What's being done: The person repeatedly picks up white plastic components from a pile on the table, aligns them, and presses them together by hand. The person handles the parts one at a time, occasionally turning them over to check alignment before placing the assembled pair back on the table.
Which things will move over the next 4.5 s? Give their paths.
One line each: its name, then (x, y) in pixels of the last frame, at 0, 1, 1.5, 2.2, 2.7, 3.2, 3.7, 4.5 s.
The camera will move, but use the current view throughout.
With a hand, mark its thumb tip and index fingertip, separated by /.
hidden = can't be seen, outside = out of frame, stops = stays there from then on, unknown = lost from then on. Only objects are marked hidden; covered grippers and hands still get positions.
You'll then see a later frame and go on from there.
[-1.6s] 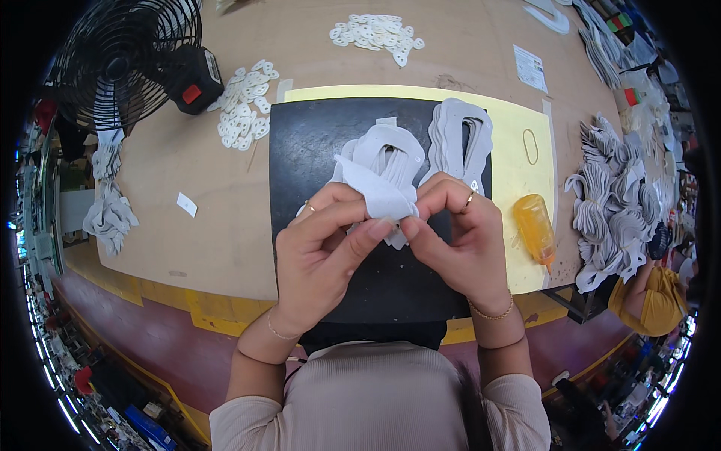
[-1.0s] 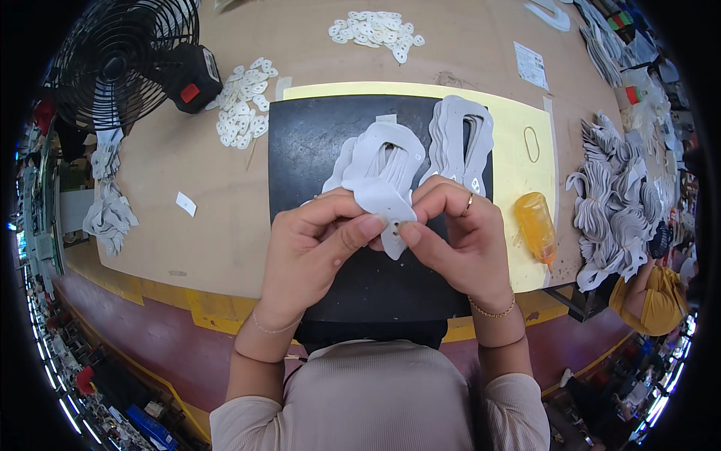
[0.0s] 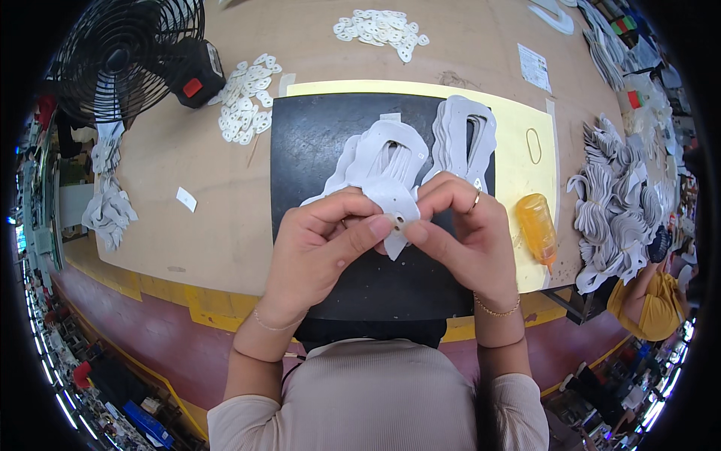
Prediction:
white U-shaped eyelet piece: (390, 198) (401, 203) (400, 205) (401, 201) (385, 186) (375, 156) (385, 185) (386, 198)
left hand: (384, 224)/(390, 216) (391, 252)/(384, 197) (392, 258)/(384, 196) (390, 252)/(383, 183) (389, 234)/(370, 171) (337, 205)/(329, 162) (375, 228)/(360, 182) (391, 233)/(372, 176)
right hand: (405, 228)/(416, 220) (414, 228)/(414, 225) (415, 237)/(418, 237) (408, 235)/(415, 233) (403, 220)/(405, 221) (443, 196)/(407, 177) (428, 234)/(411, 183) (417, 241)/(426, 192)

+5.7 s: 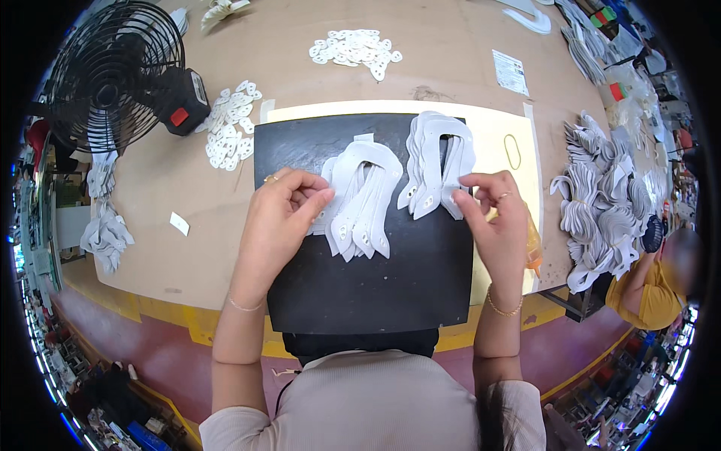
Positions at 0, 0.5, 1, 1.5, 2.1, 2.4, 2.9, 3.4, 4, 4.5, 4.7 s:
white U-shaped eyelet piece: (367, 152) (362, 150) (356, 150) (321, 228) (339, 229) (340, 229) (341, 230) (344, 230) (348, 237) (351, 242) (353, 242)
left hand: (331, 192)/(328, 186) (315, 213)/(315, 199) (321, 222)/(318, 209) (318, 234)/(303, 180) (326, 234)/(337, 223) (342, 241)/(344, 232) (348, 245)/(341, 248) (350, 249)/(344, 245) (356, 258)/(346, 253) (356, 262)/(351, 258) (358, 263)/(352, 258)
right hand: (452, 196)/(460, 181) (406, 184)/(413, 163) (392, 199)/(401, 174) (355, 235)/(350, 213) (369, 237)/(371, 221) (374, 234)/(374, 221) (372, 236)/(371, 223) (376, 235)/(367, 220) (375, 241)/(373, 230) (379, 245)/(375, 239) (377, 246)/(379, 242)

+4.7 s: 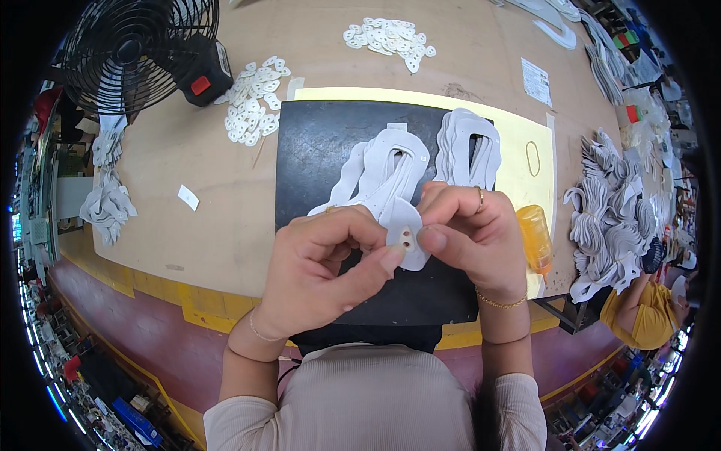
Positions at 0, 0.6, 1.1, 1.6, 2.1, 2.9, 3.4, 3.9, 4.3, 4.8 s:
white U-shaped eyelet piece: (406, 233) (406, 239) (407, 240) (402, 238) (400, 237) (399, 234) (373, 202) (436, 176) (446, 179) (447, 194)
left hand: (394, 255)/(388, 251) (394, 258)/(382, 261) (396, 260)/(380, 264) (393, 259)/(381, 258) (391, 255)/(386, 251) (380, 242)/(375, 240) (290, 207)/(288, 201) (372, 238)/(373, 232) (374, 243)/(371, 236) (383, 238)/(372, 214)
right hand: (415, 240)/(416, 236) (414, 242)/(415, 239) (413, 236)/(412, 235) (412, 247)/(411, 238) (413, 252)/(415, 242) (404, 267)/(416, 244) (448, 227)/(424, 209) (467, 180)/(451, 129) (464, 191)/(458, 124) (458, 210)/(460, 121)

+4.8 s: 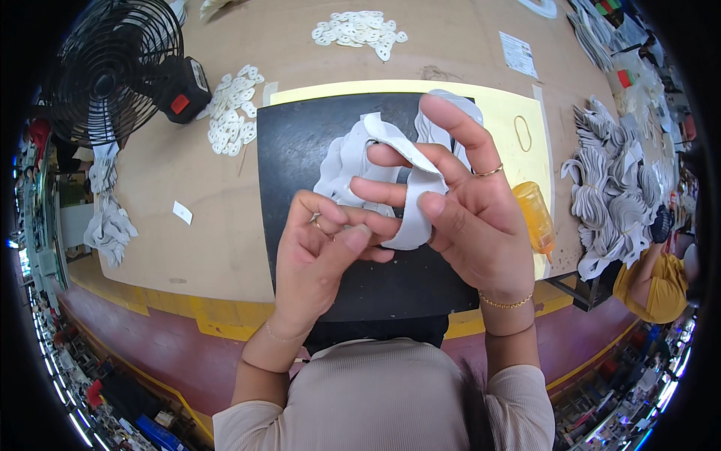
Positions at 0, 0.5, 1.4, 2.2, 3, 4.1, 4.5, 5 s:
white U-shaped eyelet piece: (419, 180) (388, 201) (389, 224) (397, 214) (407, 241) (406, 246) (405, 238) (406, 232)
left hand: (361, 233)/(347, 210) (367, 239)/(348, 202) (377, 250)/(383, 209) (386, 237)/(381, 234) (395, 257)/(389, 253) (393, 263)/(381, 260) (391, 256)/(377, 254) (394, 246)/(384, 250)
right hand: (427, 196)/(424, 102) (428, 192)/(428, 158) (410, 247)/(418, 236) (410, 229)/(414, 211) (417, 245)/(413, 230) (416, 247)/(420, 240) (413, 241)/(414, 233) (412, 240)/(416, 231)

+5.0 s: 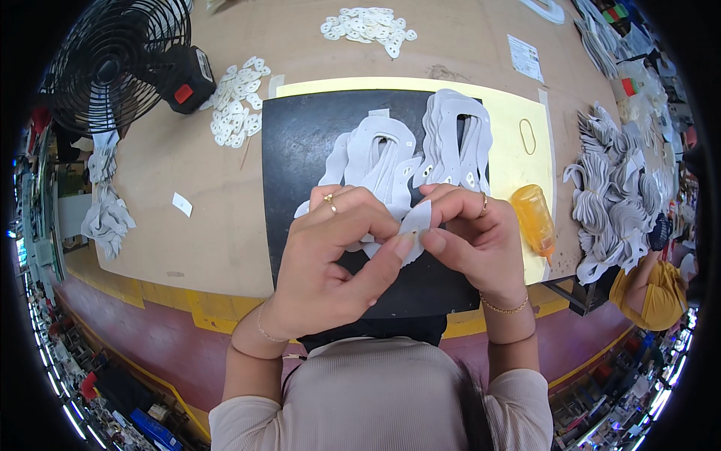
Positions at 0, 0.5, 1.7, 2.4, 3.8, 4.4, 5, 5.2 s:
white U-shaped eyelet piece: (413, 230) (412, 234) (434, 316) (417, 281) (401, 192) (435, 272) (463, 108) (462, 107)
left hand: (400, 243)/(390, 248) (396, 253)/(382, 250) (421, 324)/(423, 302) (417, 300)/(417, 288) (368, 235)/(350, 196) (405, 282)/(425, 264) (447, 100)/(448, 88) (399, 110)/(396, 99)
right hand: (418, 238)/(423, 229) (419, 244)/(422, 233) (452, 261)/(454, 270) (416, 256)/(397, 236) (417, 219)/(417, 192) (435, 290)/(442, 229) (488, 124)/(490, 110) (491, 140)/(496, 123)

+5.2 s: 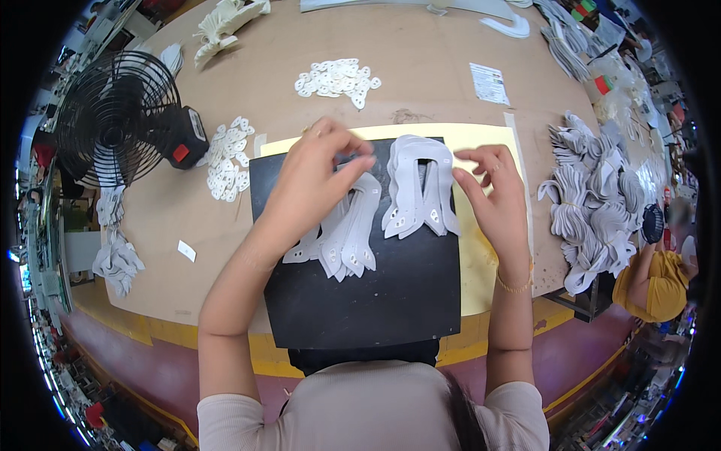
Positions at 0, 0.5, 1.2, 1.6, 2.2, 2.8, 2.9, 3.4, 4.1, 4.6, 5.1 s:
white U-shaped eyelet piece: (363, 192) (355, 179) (344, 189) (369, 196) (392, 216) (437, 196) (446, 178) (424, 148) (416, 148) stops
left hand: (364, 162)/(362, 151) (327, 224)/(318, 214) (314, 233)/(307, 232) (317, 242)/(318, 234) (346, 268)/(357, 265) (390, 264)/(408, 228) (404, 250)/(419, 208) (407, 218)/(406, 181) (308, 221)/(306, 208) (327, 223)/(323, 211) (321, 227)/(337, 216)
right hand: (454, 176)/(459, 158) (383, 196)/(387, 173) (385, 199)/(389, 191) (414, 188)/(406, 183) (433, 172)/(411, 174) (475, 188)/(470, 183) (482, 177)/(476, 174) (447, 148)/(453, 144) (378, 194)/(380, 176) (371, 189)/(373, 184) (381, 195)/(372, 179)

